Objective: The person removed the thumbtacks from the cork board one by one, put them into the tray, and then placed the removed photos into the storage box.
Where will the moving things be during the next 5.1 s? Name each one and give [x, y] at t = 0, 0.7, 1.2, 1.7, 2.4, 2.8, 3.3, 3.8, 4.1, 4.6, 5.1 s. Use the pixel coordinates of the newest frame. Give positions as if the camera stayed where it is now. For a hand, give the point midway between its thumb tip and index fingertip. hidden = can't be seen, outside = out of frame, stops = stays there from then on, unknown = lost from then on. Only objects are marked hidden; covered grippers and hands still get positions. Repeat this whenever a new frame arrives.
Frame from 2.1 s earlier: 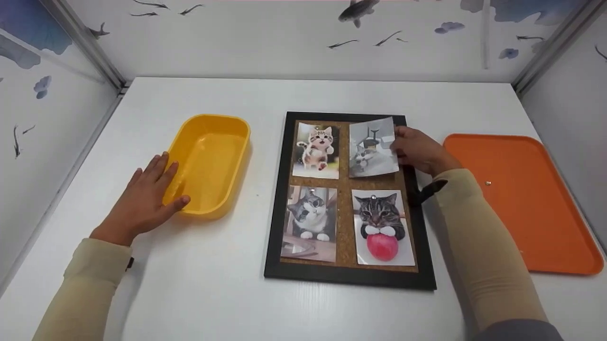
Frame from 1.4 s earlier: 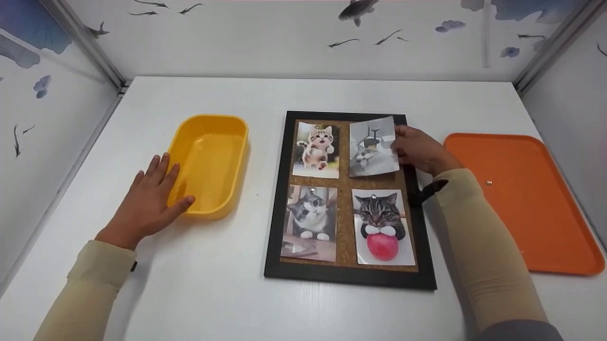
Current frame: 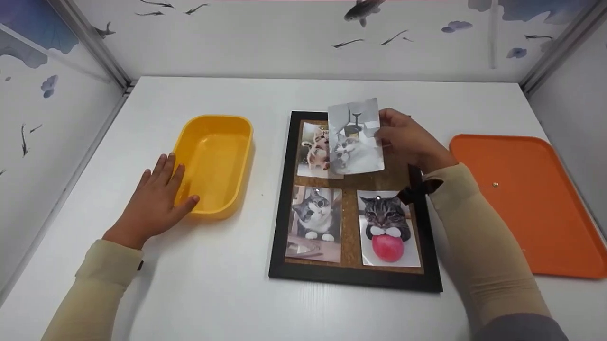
pale grey cat photo: [356, 136] [320, 138] [293, 142] [271, 148] [231, 148] [214, 156] [202, 160] [203, 173] [206, 176] stops
right hand: [375, 128] [341, 125] [315, 131] [293, 138] [255, 140] [238, 148] [222, 152] [221, 161] [220, 165] [215, 170] [215, 173]

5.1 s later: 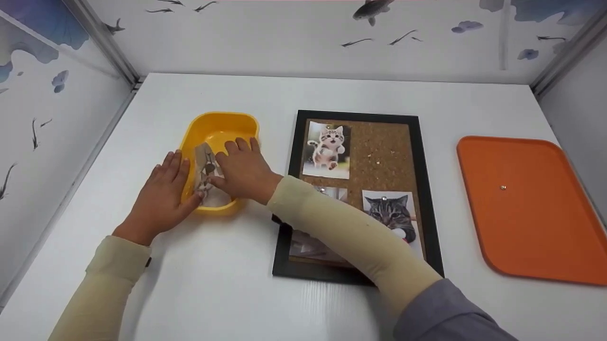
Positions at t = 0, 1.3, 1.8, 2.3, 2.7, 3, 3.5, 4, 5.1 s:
right hand: [221, 170] [265, 160] [312, 143] [327, 136] unknown

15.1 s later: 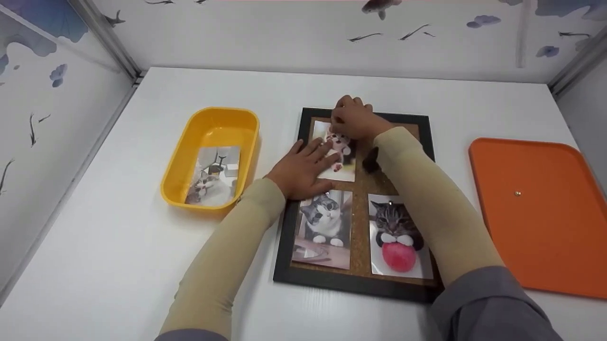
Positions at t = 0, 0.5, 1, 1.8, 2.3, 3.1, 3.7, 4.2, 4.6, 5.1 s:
silver thumbtack: hidden [334, 124] [346, 130] [368, 135] [396, 148] [450, 159] [489, 173] [517, 183] [535, 192] [534, 193]

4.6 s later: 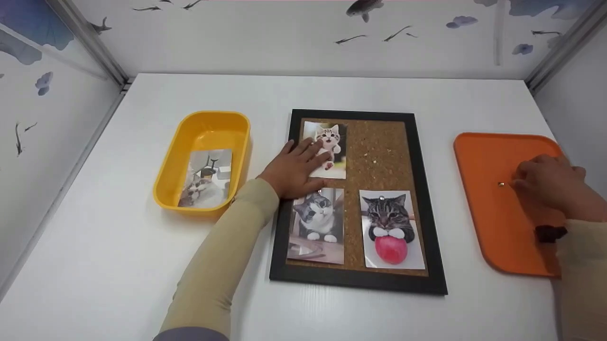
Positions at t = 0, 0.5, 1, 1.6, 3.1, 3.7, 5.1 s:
right hand: [518, 183] [519, 186] [519, 188] [520, 188] [456, 168] [420, 159] [357, 162]

